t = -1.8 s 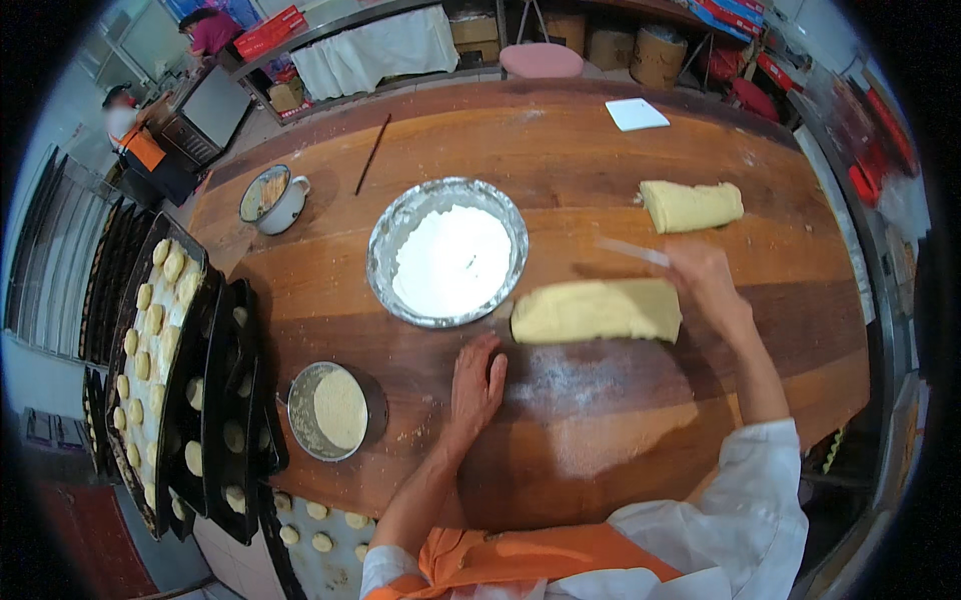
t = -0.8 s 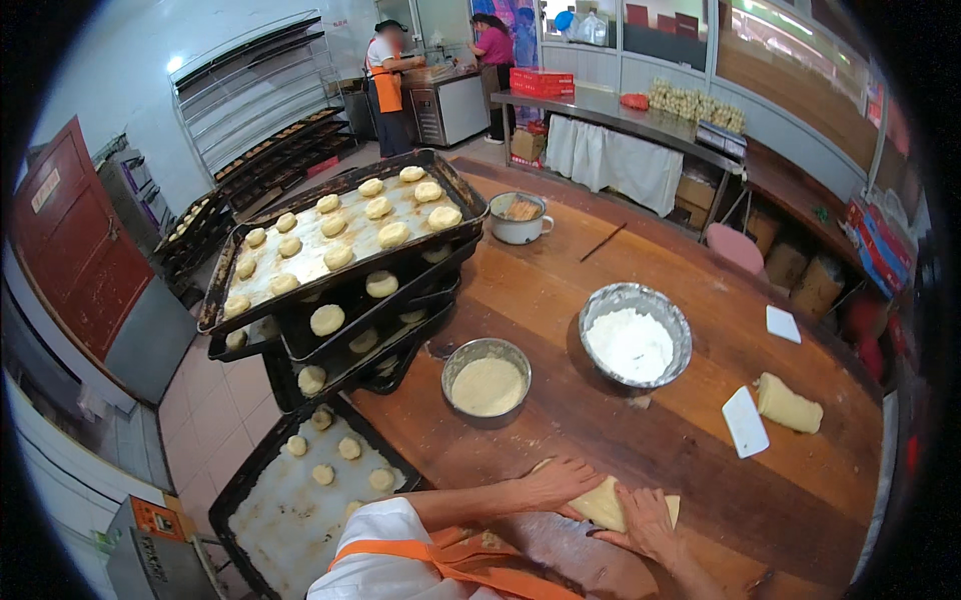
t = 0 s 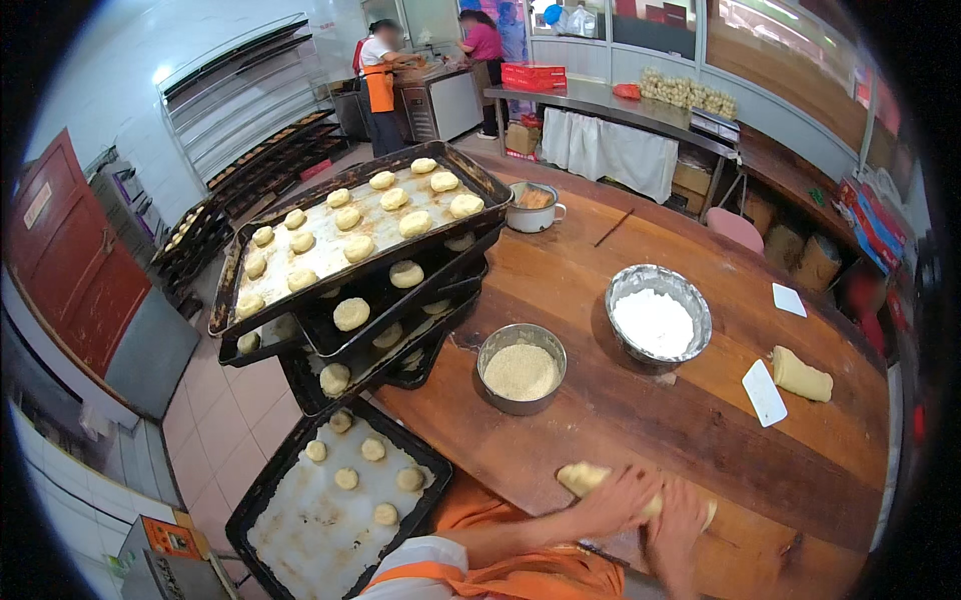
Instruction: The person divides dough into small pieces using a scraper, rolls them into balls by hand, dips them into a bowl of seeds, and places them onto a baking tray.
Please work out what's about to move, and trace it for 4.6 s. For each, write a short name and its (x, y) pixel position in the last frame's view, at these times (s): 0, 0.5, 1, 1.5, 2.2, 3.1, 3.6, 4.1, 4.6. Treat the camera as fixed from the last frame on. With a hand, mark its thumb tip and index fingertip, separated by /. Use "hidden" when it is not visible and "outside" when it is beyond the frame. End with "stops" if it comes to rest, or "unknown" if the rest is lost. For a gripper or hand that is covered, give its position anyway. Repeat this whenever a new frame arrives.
long dough log: (637, 496) (633, 474) (639, 466) (639, 505) (661, 478) (638, 514) (639, 482) stops
left hand: (646, 512)/(654, 475) (662, 506)/(675, 479) (690, 463)/(690, 432) (655, 559)/(677, 523) (619, 492)/(634, 461) (576, 519)/(600, 487) (553, 441)/(563, 451) (588, 468)/(580, 451) (559, 440)/(570, 446)
right hand: (655, 509)/(673, 479) (683, 481)/(689, 464) (707, 445)/(720, 422) (678, 534)/(693, 503) (640, 488)/(643, 457) (685, 540)/(703, 511) (626, 482)/(635, 451) (579, 484)/(591, 446) (588, 488)/(596, 428)

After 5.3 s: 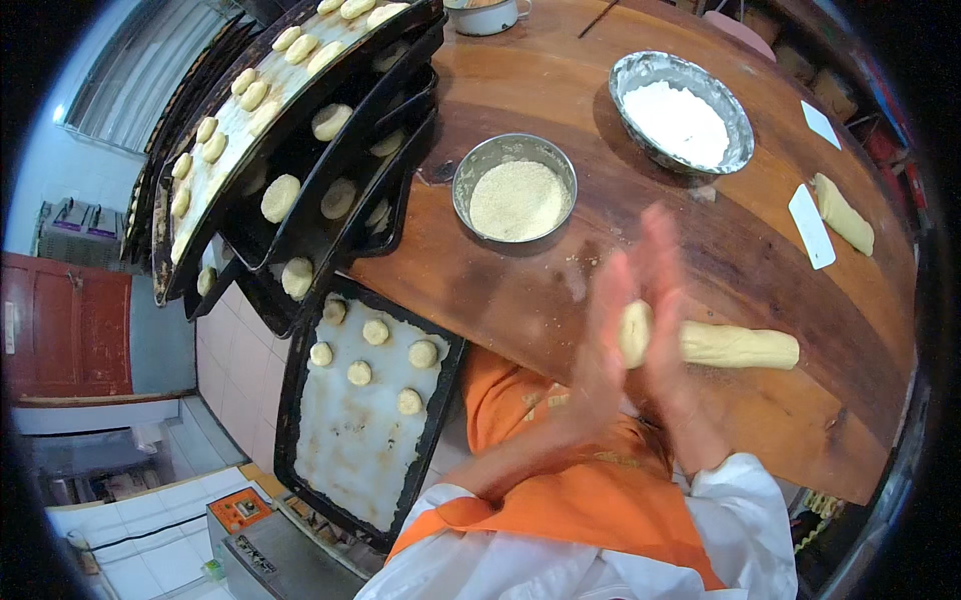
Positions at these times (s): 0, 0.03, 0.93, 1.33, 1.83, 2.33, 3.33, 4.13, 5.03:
small dough ball: (635, 333) (619, 334) (503, 181) (530, 174) (566, 295) (482, 324) (320, 398) (309, 404) (309, 404)
left hand: (620, 334)/(612, 264) (611, 308)/(597, 239) (519, 190)/(503, 176) (514, 180)/(511, 161) (552, 267)/(582, 260) (480, 307)/(485, 278) (317, 400)/(309, 399) (651, 339)/(636, 310) (613, 340)/(614, 281)
right hand: (674, 317)/(649, 242) (656, 325)/(633, 257) (664, 264)/(637, 254) (695, 270)/(671, 266) (570, 357)/(592, 358) (565, 319)/(575, 329) (671, 262)/(670, 261) (635, 349)/(653, 297) (596, 317)/(615, 244)

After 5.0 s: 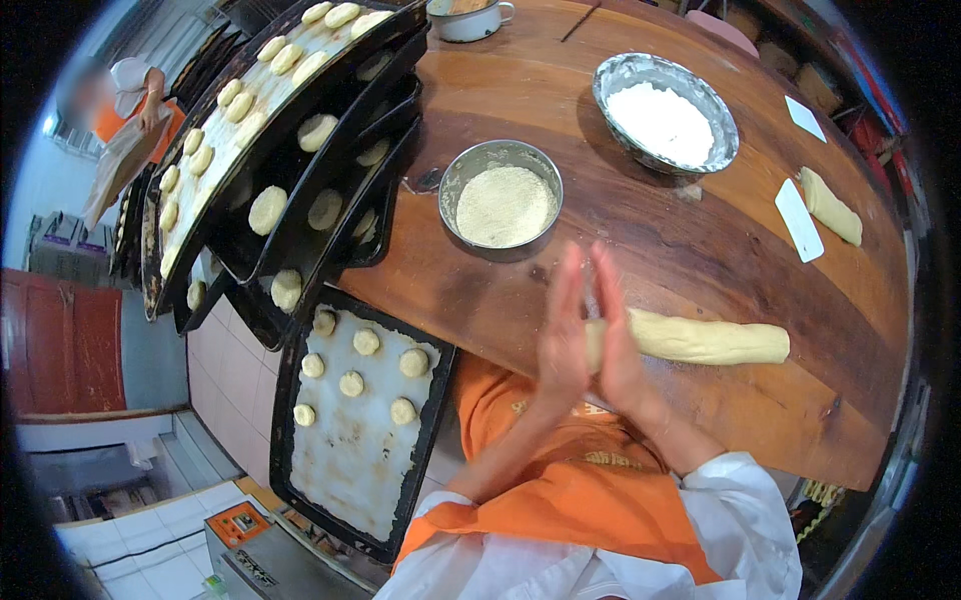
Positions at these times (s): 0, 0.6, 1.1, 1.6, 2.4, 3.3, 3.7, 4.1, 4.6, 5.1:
small dough ball: (593, 345) (603, 329) (503, 189) (524, 178) (516, 313) (353, 420) (341, 431) stops
small dough ball: hidden hidden hidden hidden hidden hidden hidden hidden (619, 298) (618, 341)
left hand: (604, 341)/(602, 283) (609, 349)/(610, 296) (514, 207)/(503, 174) (504, 175)/(517, 160) (499, 302)/(529, 289) (350, 420)/(339, 418) (355, 406)/(340, 394) (655, 339)/(647, 309) (615, 290)/(627, 292) (637, 347)/(636, 284)
right hand: (585, 319)/(602, 246) (638, 270)/(593, 245) (657, 254)/(626, 234) (696, 258)/(677, 253) (512, 348)/(532, 351) (622, 275)/(627, 282) (656, 340)/(661, 293) (645, 357)/(658, 308) (647, 355)/(655, 282) (624, 307)/(626, 255)

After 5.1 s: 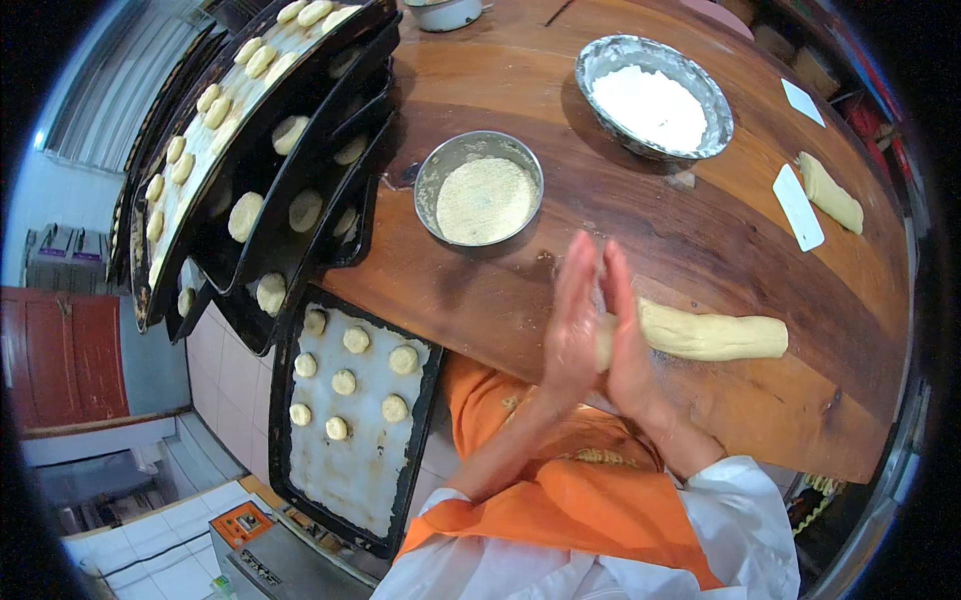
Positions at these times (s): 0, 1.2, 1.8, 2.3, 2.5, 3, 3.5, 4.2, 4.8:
small dough ball: (604, 342) (470, 186) (494, 193) (540, 299) (536, 315) (437, 349) (403, 447) (385, 459) (385, 459)
left hand: (623, 348)/(622, 281) (493, 189)/(482, 172) (461, 184)/(491, 166) (513, 274)/(536, 262) (499, 289)/(544, 286) (442, 358)/(421, 327) (400, 448)/(386, 439) (462, 375)/(453, 356) (661, 329)/(656, 309)
right hand: (609, 307)/(612, 249) (621, 286)/(603, 268) (679, 271)/(659, 270) (554, 358)/(580, 368) (531, 347)/(554, 364) (652, 272)/(641, 287) (610, 268)/(613, 274) (654, 348)/(665, 296) (648, 353)/(658, 298)

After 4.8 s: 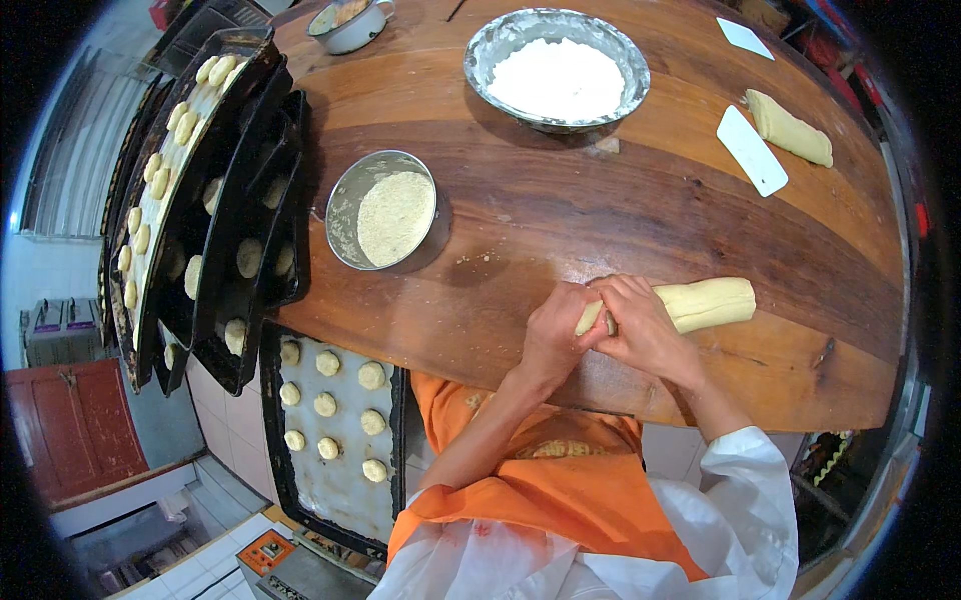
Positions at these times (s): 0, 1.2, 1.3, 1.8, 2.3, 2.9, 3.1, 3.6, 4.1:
small dough ball: hidden (481, 326) (489, 319) (375, 196) (358, 215) (433, 318) (440, 311) (285, 476) (295, 476)
left hand: (601, 312)/(590, 292) (469, 337)/(468, 263) (525, 352)/(499, 291) (414, 207)/(394, 179) (366, 219)/(391, 190) (435, 294)/(470, 280) (422, 301)/(450, 277) (316, 450)/(305, 447) (312, 466)/(306, 468)
right hand: (593, 338)/(592, 280) (531, 260)/(480, 242) (534, 253)/(480, 244) (536, 257)/(506, 241) (603, 237)/(573, 238) (451, 337)/(480, 351) (458, 346)/(469, 347) (479, 262)/(494, 274) (477, 276)/(490, 280)

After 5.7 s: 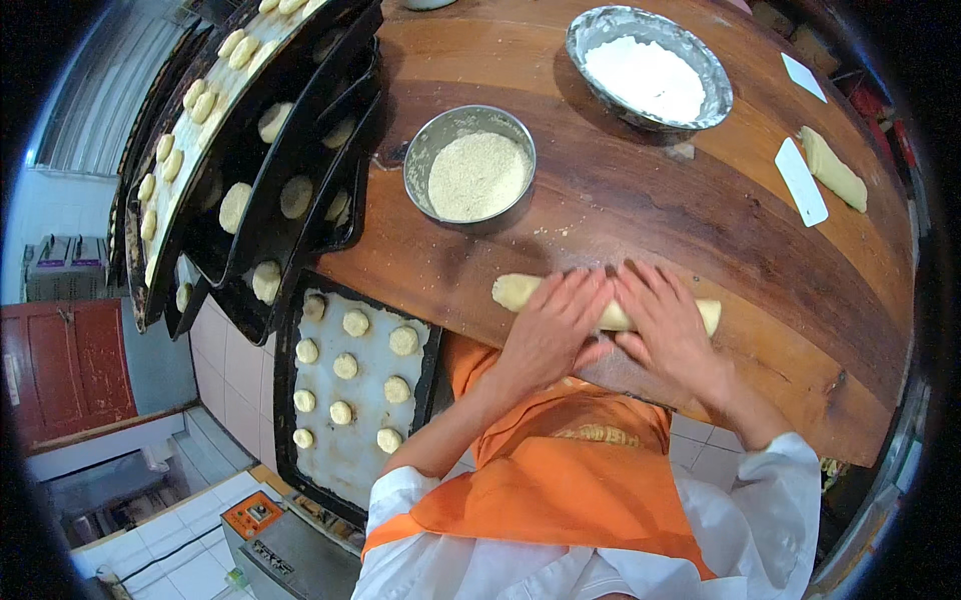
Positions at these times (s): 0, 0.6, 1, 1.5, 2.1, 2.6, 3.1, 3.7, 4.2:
long dough log: (608, 304) (604, 337) (607, 341) (610, 338) (603, 348) stops
small dough ball: hidden hidden hidden (483, 296) (565, 341) (580, 298) (478, 166) (518, 169) (536, 281)
left hand: (610, 346)/(607, 284) (487, 326)/(481, 289) (546, 330)/(523, 304) (463, 275)/(471, 270) (555, 350)/(553, 277) (577, 318)/(557, 251) (491, 187)/(485, 144) (489, 169)/(507, 143) (510, 257)/(542, 247)
right hand: (622, 340)/(619, 284) (539, 349)/(527, 288) (539, 353)/(538, 278) (541, 343)/(532, 280) (584, 288)/(570, 206) (613, 227)/(561, 208) (644, 210)/(591, 199) (691, 231)/(661, 224) (524, 332)/(549, 336)

